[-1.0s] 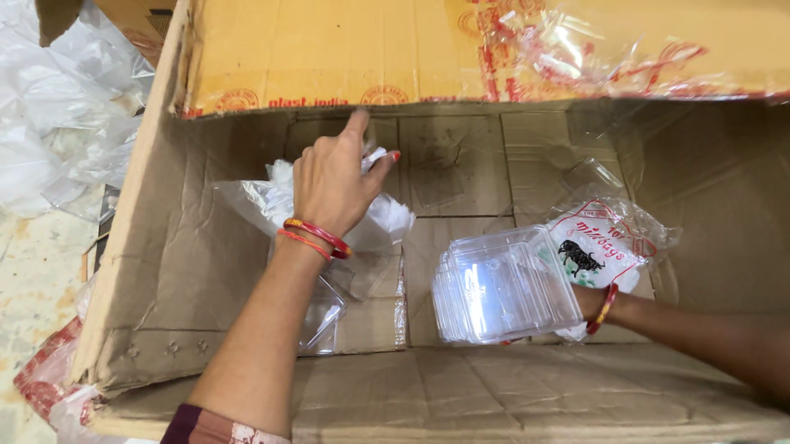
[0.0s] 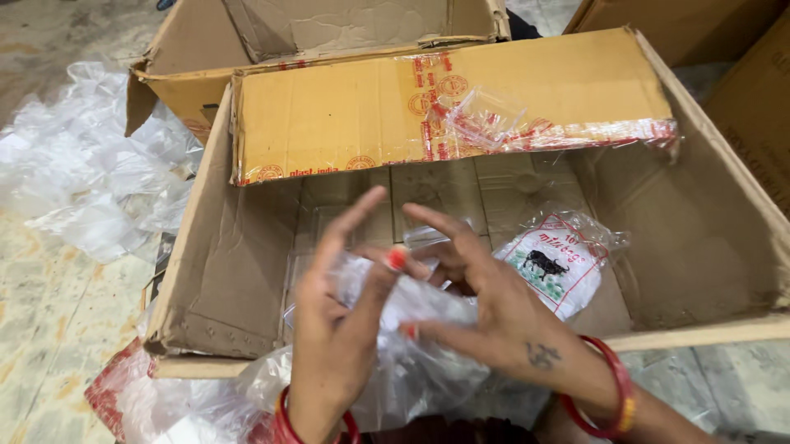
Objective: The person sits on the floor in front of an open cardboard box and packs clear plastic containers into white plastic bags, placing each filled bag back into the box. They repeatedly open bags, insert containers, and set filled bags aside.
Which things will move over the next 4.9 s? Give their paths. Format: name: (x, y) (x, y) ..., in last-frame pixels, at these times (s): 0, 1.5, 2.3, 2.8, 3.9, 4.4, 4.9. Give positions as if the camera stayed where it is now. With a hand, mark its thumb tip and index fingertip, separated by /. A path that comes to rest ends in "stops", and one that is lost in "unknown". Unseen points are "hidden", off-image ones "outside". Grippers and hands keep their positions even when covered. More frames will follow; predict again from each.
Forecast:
translucent white plastic bag: (401, 339) (483, 370) (435, 325) (436, 297) (155, 362) (177, 427) (189, 420)
left hand: (406, 267)/(380, 192) (428, 299)/(440, 305) (376, 279)/(392, 279) (394, 235)/(407, 245) (43, 387)/(31, 347) (91, 401)/(108, 382) (243, 423)/(261, 392)
right hand: (412, 327)/(411, 215) (494, 273)/(487, 288) (541, 208)/(522, 196) (485, 230)/(466, 221) (465, 233)/(460, 226) (445, 264)/(442, 254) (443, 265)/(441, 256)

